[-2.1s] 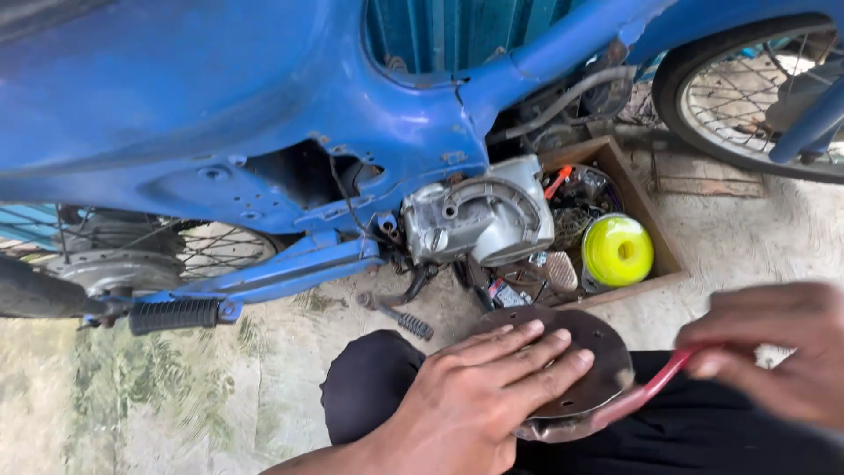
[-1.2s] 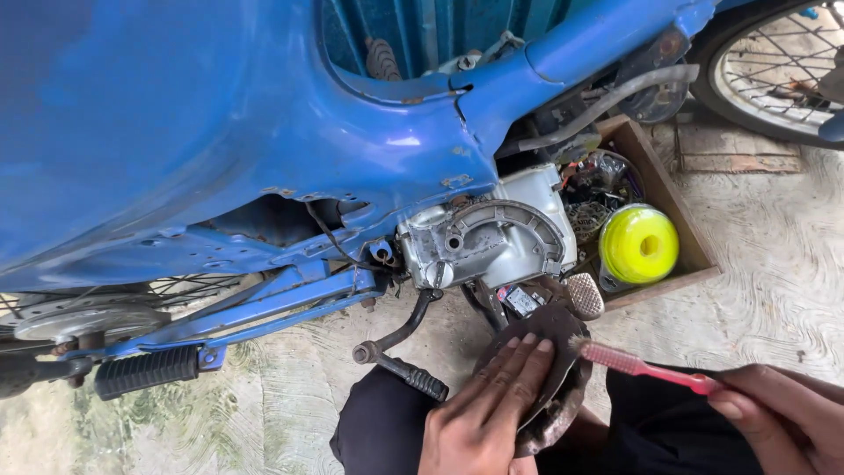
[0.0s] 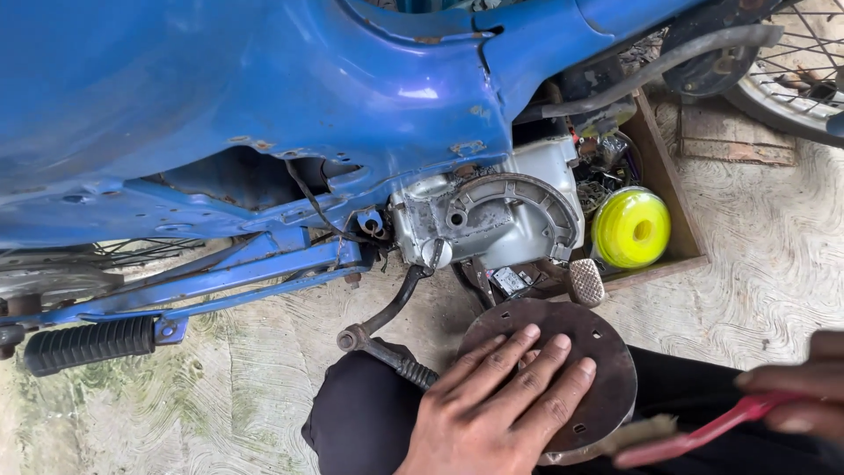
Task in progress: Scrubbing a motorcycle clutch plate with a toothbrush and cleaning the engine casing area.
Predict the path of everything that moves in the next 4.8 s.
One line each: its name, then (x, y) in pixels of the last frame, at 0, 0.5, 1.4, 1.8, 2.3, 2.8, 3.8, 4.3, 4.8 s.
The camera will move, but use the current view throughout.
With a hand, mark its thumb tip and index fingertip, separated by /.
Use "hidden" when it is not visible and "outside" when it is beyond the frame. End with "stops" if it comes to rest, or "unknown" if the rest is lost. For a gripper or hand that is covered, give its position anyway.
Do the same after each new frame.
round dark metal clutch plates: (545, 380) (594, 392) (608, 385) (586, 374) (536, 351) (592, 352) (592, 358) (614, 378) (612, 396)
red-handled toothbrush: (719, 425) (734, 389) (711, 386) (685, 385) (671, 384) (765, 380) (716, 386) (730, 402) (721, 408)
left hand: (560, 405)/(585, 368) (549, 438)/(644, 381) (549, 429)/(642, 375) (543, 411)/(608, 350) (533, 403)/(575, 324) (561, 392)/(633, 335) (594, 409)/(648, 344) (610, 424)/(670, 377) (564, 442)/(657, 393)
right hand: (769, 427)/(741, 382) (822, 394)/(799, 346) (777, 391)/(757, 373) (761, 394)/(746, 380) (746, 399)/(740, 378) (837, 381)/(801, 364) (783, 389)/(768, 355) (795, 391)/(764, 366) (773, 401)/(756, 381)

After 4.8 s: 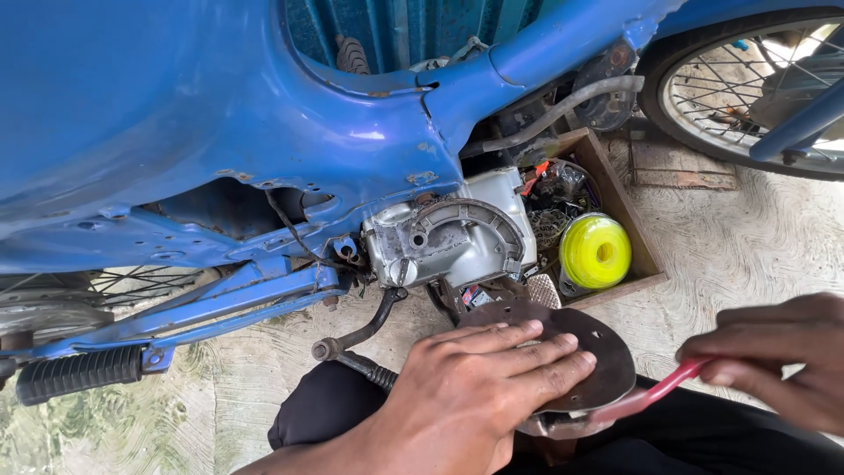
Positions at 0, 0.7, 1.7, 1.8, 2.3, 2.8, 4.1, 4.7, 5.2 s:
round dark metal clutch plates: (547, 367) (547, 355) (543, 342) (545, 348) (572, 392) (564, 385) (583, 403) (513, 345) (509, 348)
red-handled toothbrush: (666, 387) (734, 330) (672, 388) (651, 395) (682, 314) (701, 364) (716, 386) (663, 385) (661, 373)
left hand: (510, 411)/(582, 360) (531, 409)/(580, 348) (527, 388)/(585, 337) (537, 389)/(585, 346) (554, 434)/(604, 400) (531, 423)/(602, 401) (551, 454)/(618, 419) (537, 373)/(555, 337) (537, 373)/(552, 337)
right hand: (706, 375)/(694, 359) (775, 324)/(744, 307) (701, 369)/(691, 376) (679, 380)/(679, 368) (718, 310)/(714, 301) (722, 345)/(714, 338) (717, 381)/(716, 360) (701, 388)/(690, 387) (701, 369)/(690, 376)

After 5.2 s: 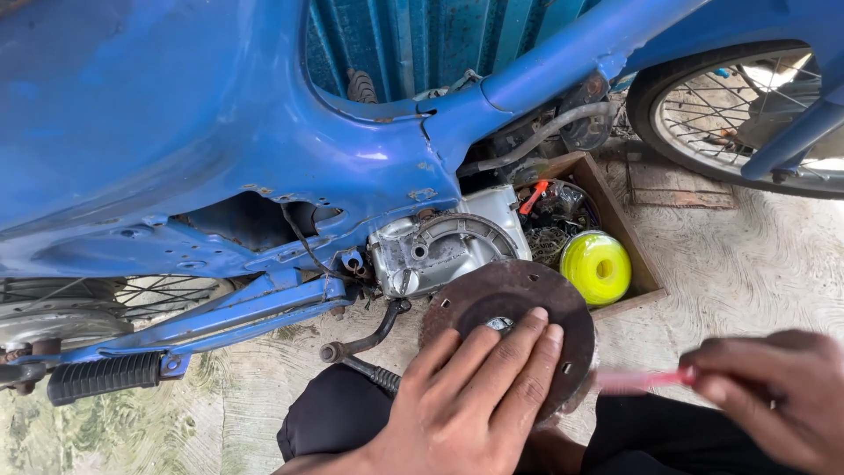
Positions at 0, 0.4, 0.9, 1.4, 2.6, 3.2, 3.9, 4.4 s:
round dark metal clutch plates: (509, 343) (514, 349) (511, 402) (472, 406) (491, 317) (437, 308) (435, 320) (429, 324)
red-handled toothbrush: (659, 379) (667, 383) (719, 370) (665, 431) (571, 370) (520, 360) (516, 366) (509, 372)
left hand: (535, 367)/(548, 332) (539, 370)/(554, 335) (534, 417)/(550, 388) (487, 438)/(503, 404) (454, 350)/(511, 317) (409, 348)/(445, 299) (434, 380)/(446, 268) (454, 394)/(435, 256)
right hand: (698, 374)/(688, 382) (702, 383)/(694, 382) (764, 384)/(749, 369) (692, 459)/(685, 443) (577, 397)/(567, 413) (524, 378)/(521, 391) (518, 385)/(515, 394) (518, 396)/(514, 403)

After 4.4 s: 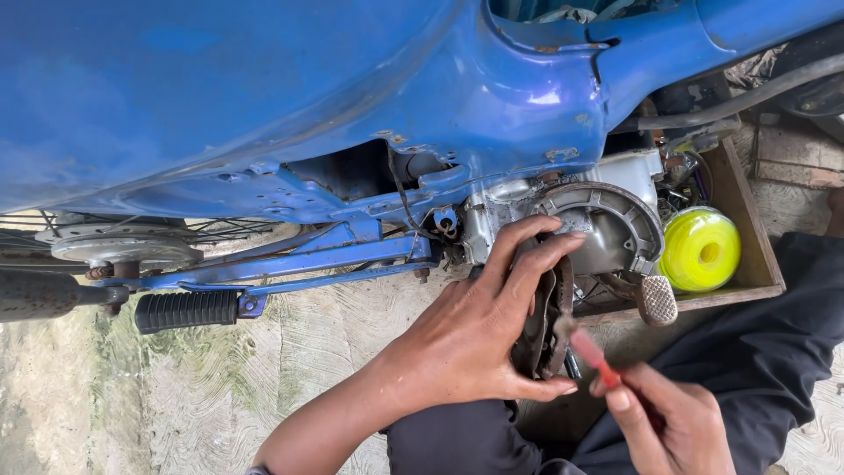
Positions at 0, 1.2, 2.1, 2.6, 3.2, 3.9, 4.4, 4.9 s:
round dark metal clutch plates: (545, 309) (527, 295) (509, 291) (510, 289) (505, 292) (514, 292) stops
red-handled toothbrush: (601, 367) (531, 361) (531, 390) (540, 368) (542, 361) (550, 376) (542, 324) (554, 360)
left hand: (562, 392)/(570, 231) (558, 385)/(535, 231) (534, 369)/(515, 232) (532, 367)/(514, 229) (528, 369)/(508, 245) (537, 368)/(518, 244) stops
right hand: (611, 395)/(603, 401) (533, 399)/(511, 390) (541, 412)/(544, 430) (551, 392)/(548, 403) (560, 392)/(553, 410) (567, 407)/(554, 400) (554, 355)/(549, 381) (570, 398)/(559, 393)

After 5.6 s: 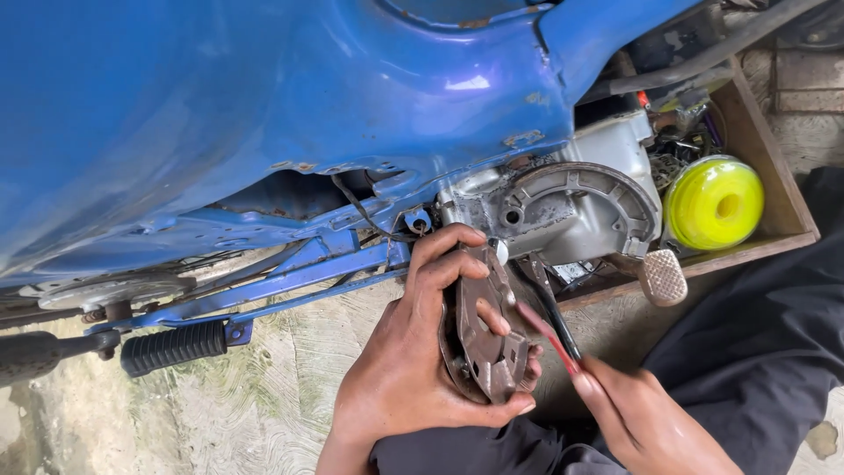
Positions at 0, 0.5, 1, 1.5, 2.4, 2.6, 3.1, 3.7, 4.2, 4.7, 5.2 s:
round dark metal clutch plates: (485, 322) (486, 321) (483, 320) (481, 327) (480, 327) (480, 327) (480, 321) (518, 320) (510, 311) (484, 281) (500, 275)
red-handled toothbrush: (561, 350) (568, 364) (563, 401) (546, 382) (561, 379) (561, 379) (593, 352) (612, 319) (589, 301) (658, 276) (624, 298)
left hand: (523, 402)/(484, 265) (527, 406)/(493, 267) (526, 398)/(486, 259) (525, 398)/(483, 253) (527, 401)/(487, 259) (528, 398)/(484, 253) (532, 399)/(478, 241) (550, 414)/(514, 227) (521, 406)/(521, 227) (483, 365)/(526, 194) (520, 344)/(522, 184)
right hand: (581, 391)/(577, 389) (590, 390)/(590, 403) (578, 418)/(589, 435) (556, 403)/(558, 417) (586, 403)/(591, 415) (589, 407)/(590, 415) (582, 398)/(577, 398) (546, 378)/(552, 348) (527, 367)/(535, 333) (582, 322)/(571, 313) (533, 368)/(548, 323)

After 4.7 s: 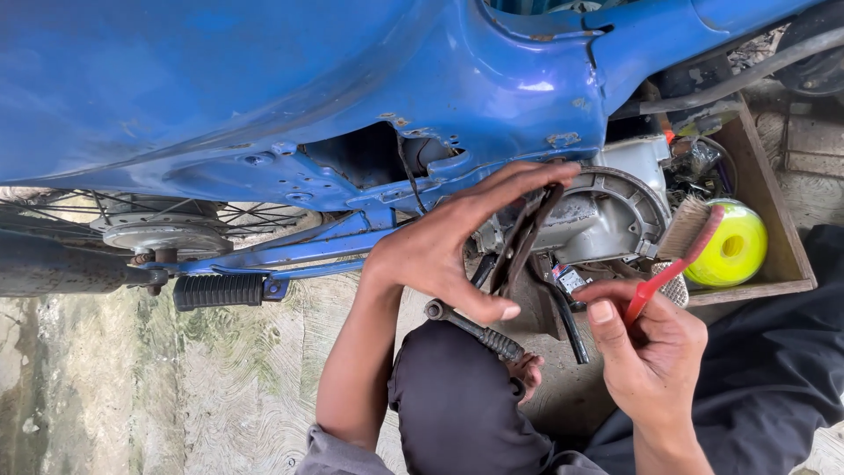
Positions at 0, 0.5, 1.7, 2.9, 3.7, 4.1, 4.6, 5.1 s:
round dark metal clutch plates: (522, 241) (534, 242) (542, 245) (542, 267) (553, 262) (557, 262) (566, 275) (531, 260)
red-handled toothbrush: (666, 273) (634, 287) (612, 306) (586, 276) (632, 277) (638, 224) (622, 217) (712, 252)
left hand: (508, 315)/(571, 173) (542, 302)/(565, 170) (565, 289)/(568, 186) (545, 206)/(587, 199) (512, 197)/(524, 211) (562, 190)/(562, 216) (554, 404)/(563, 184) (532, 328)/(543, 175)
right hand: (593, 307)/(584, 299) (543, 340)/(562, 303) (525, 304)/(560, 337) (502, 308)/(559, 328) (552, 304)/(563, 270) (524, 319)/(551, 277) (575, 336)/(556, 295) (762, 321)/(628, 286)

